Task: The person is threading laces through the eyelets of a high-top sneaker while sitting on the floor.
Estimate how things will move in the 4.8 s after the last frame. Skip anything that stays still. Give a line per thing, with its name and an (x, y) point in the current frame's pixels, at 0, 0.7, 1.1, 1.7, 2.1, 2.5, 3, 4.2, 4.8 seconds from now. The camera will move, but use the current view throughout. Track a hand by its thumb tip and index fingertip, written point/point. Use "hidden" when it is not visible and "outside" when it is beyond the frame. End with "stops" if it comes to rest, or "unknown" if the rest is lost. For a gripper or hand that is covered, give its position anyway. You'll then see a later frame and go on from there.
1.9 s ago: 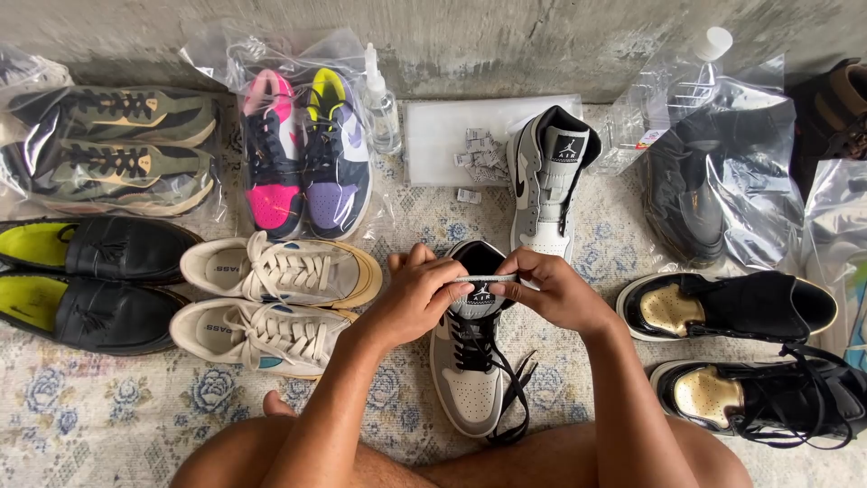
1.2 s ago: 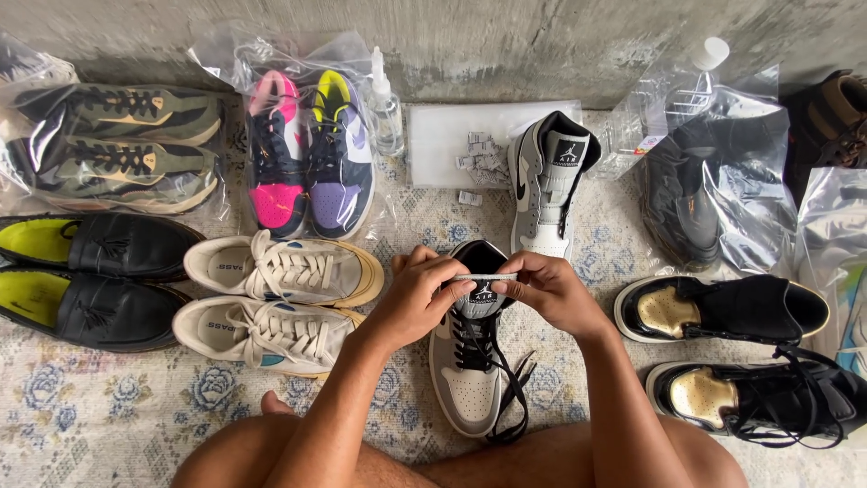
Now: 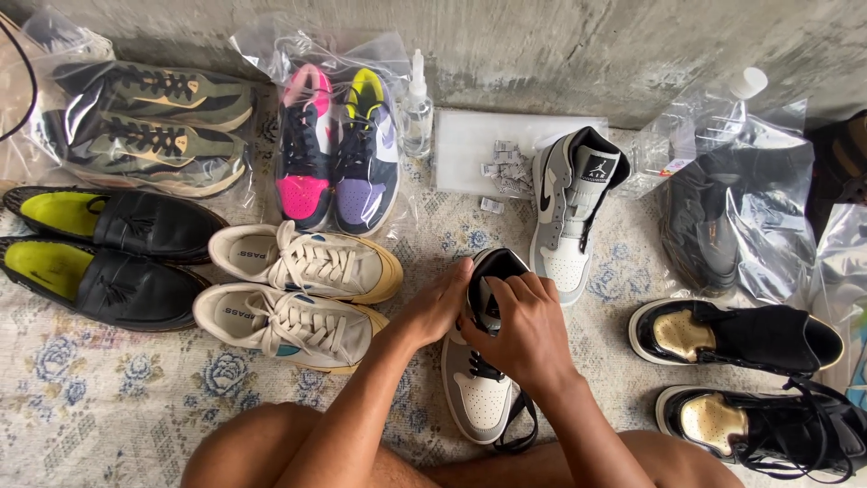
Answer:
grey and white high-top sneaker: (484, 347) (491, 337) (504, 334) (496, 340) (480, 310) (492, 323) (505, 315) (517, 303) (582, 246)
left hand: (473, 258)/(472, 256) (477, 254)/(472, 228) (494, 267)/(460, 221) (475, 256)/(477, 241) (466, 288)/(474, 225) (448, 290)/(483, 237) (436, 294)/(476, 233) (522, 306)/(491, 228) (443, 336)/(458, 244)
right hand: (466, 312)/(489, 286) (528, 293)/(529, 289) (565, 285)/(566, 286) (540, 305)/(544, 311) (456, 326)/(461, 327) (521, 271)/(533, 229) (528, 300)/(524, 276) (517, 274)/(546, 226) (613, 268)/(625, 227)

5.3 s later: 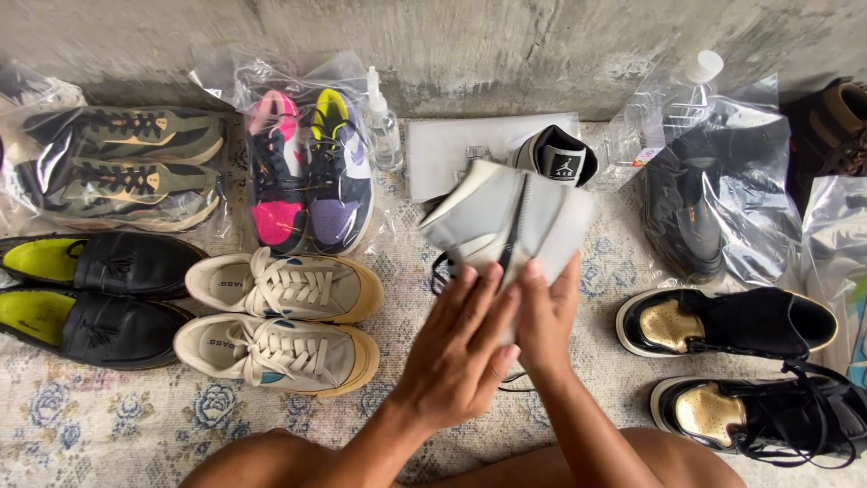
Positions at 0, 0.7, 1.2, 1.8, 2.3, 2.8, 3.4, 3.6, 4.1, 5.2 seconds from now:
grey and white high-top sneaker: (507, 244) (569, 268) (499, 296) (525, 286) (584, 276) (480, 326) (453, 319) (462, 283) (448, 304) (460, 285)
black shoelace: (442, 274) (442, 274) (442, 274) (492, 305) (562, 325) (392, 351) stops
left hand: (512, 343)/(509, 285) (514, 372)/(522, 295) (492, 343)/(426, 266) (468, 343)/(467, 358) outside/(428, 482) (441, 294)/(439, 227) (465, 297)/(414, 225) (488, 334)/(429, 230) (424, 282)/(425, 222) (429, 286)/(423, 225)
right hand: (528, 268)/(545, 232) (621, 240)/(579, 203) (557, 252)/(531, 234) (579, 252)/(535, 227) (605, 244)/(567, 205) (506, 281)/(504, 251) (490, 290)/(470, 246) (543, 287)/(496, 249) (527, 281)/(469, 252) (491, 301)/(494, 231)

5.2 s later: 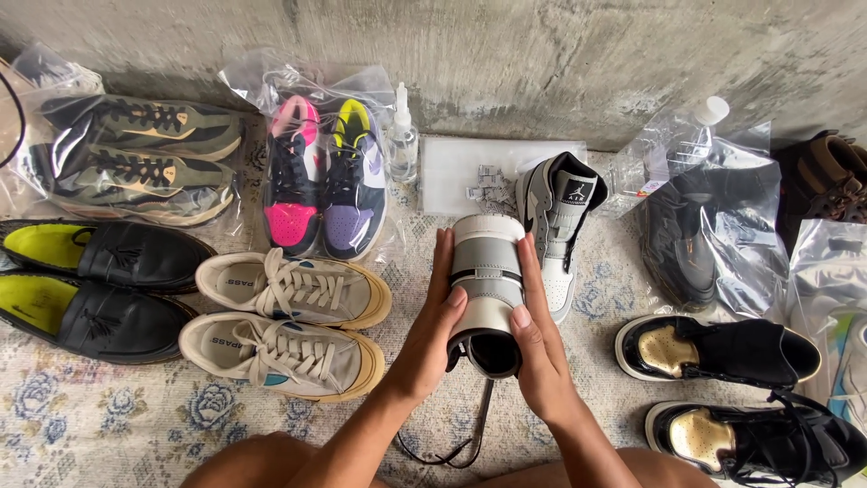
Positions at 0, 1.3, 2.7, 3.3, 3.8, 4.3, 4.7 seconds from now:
grey and white high-top sneaker: (485, 296) (568, 275) (440, 302) (459, 300) (454, 305) (477, 309) (498, 351)
left hand: (459, 294)/(448, 235) (447, 275)/(448, 254) (397, 252)/(403, 261) (465, 293)/(400, 217) (411, 258)/(352, 216) (374, 233)/(377, 259) (416, 336)/(429, 323)
right hand: (517, 312)/(518, 246) (693, 285)/(667, 267) (447, 366)/(453, 280) (506, 330)/(498, 282) (588, 310)/(526, 276) (541, 371)/(547, 276) (619, 418)/(591, 312)

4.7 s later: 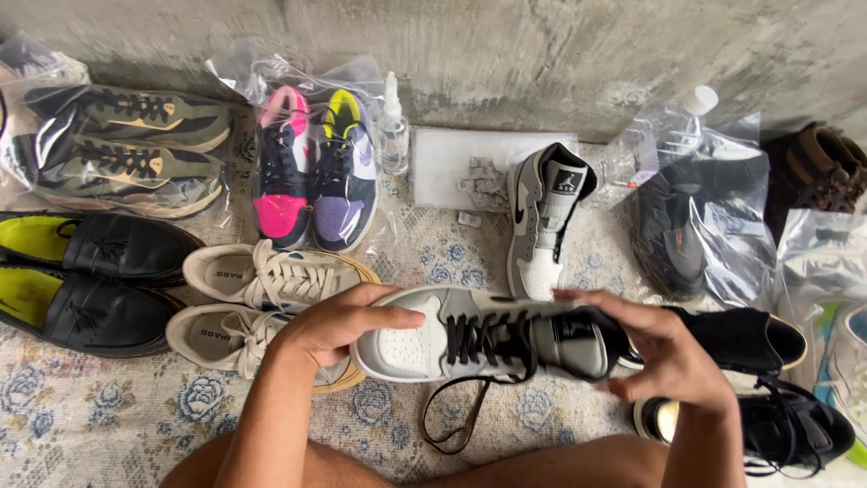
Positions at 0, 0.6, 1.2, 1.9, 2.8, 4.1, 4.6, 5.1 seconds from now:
grey and white high-top sneaker: (488, 336) (472, 252) (481, 254) (477, 311) (467, 338) (463, 348) (461, 351) (470, 348)
black shoelace: (477, 352) (477, 352) (497, 266) (486, 393) (497, 408) (464, 366) (468, 359) (472, 389)
left hand: (407, 322)/(420, 311) (478, 323)/(447, 276) (486, 331)/(459, 272) (473, 366)/(476, 363) (462, 358)/(472, 318) (477, 312)/(476, 329) (472, 311)/(463, 330) (398, 395)/(375, 406)
right hand: (604, 400)/(578, 297) (491, 280)/(497, 264) (504, 297)/(497, 320) (493, 469)/outside outside (486, 345)/(481, 326) (501, 360)/(494, 359) outside

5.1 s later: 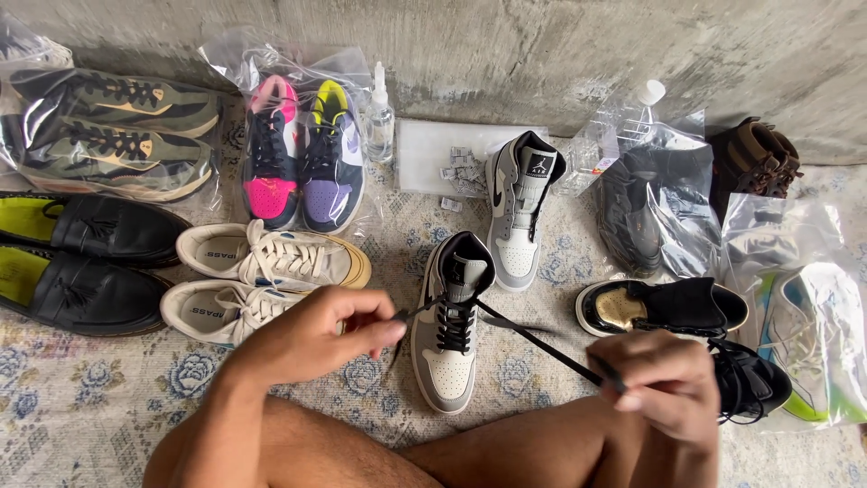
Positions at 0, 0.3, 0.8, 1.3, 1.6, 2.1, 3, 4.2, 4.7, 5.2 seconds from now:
black shoelace: (463, 323) (475, 325) (457, 329) (458, 328) (463, 328) (462, 333) (458, 338) (477, 348) (483, 362) (492, 382)
left hand: (398, 338)/(377, 350) (405, 457)/(374, 450) (438, 305)/(418, 320) (438, 312)/(423, 323) (447, 346)/(437, 363) (449, 459)/(445, 457) (448, 313)/(456, 302) (434, 468)/(456, 478) unknown
right hand: (623, 405)/(623, 412) (714, 442)/(686, 439) (504, 373)/(531, 386) (476, 318)/(486, 320) (473, 337)/(482, 345) (492, 397)/(498, 407) (468, 324)/(463, 304) (537, 454)/(523, 447) unknown

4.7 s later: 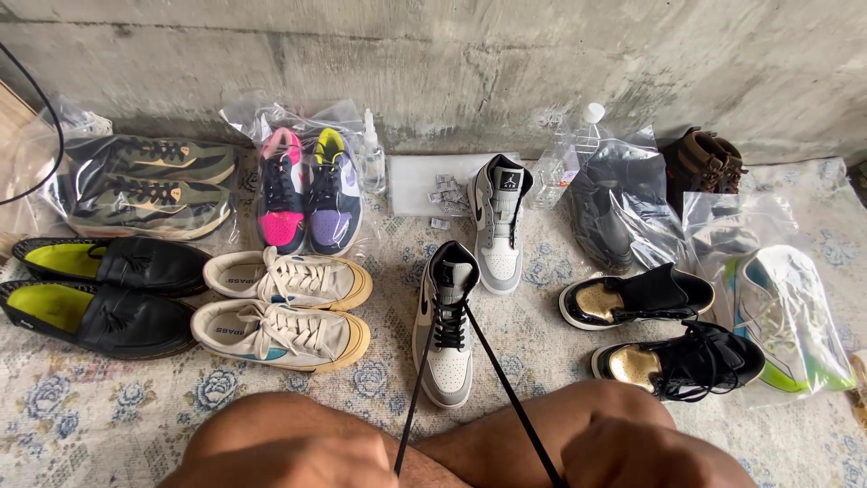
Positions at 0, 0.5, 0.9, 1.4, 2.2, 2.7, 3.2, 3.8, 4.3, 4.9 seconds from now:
black shoelace: (447, 319) (448, 321) (448, 330) (445, 332) (452, 324) (447, 318) (447, 316) (447, 309) (445, 306) (457, 342)

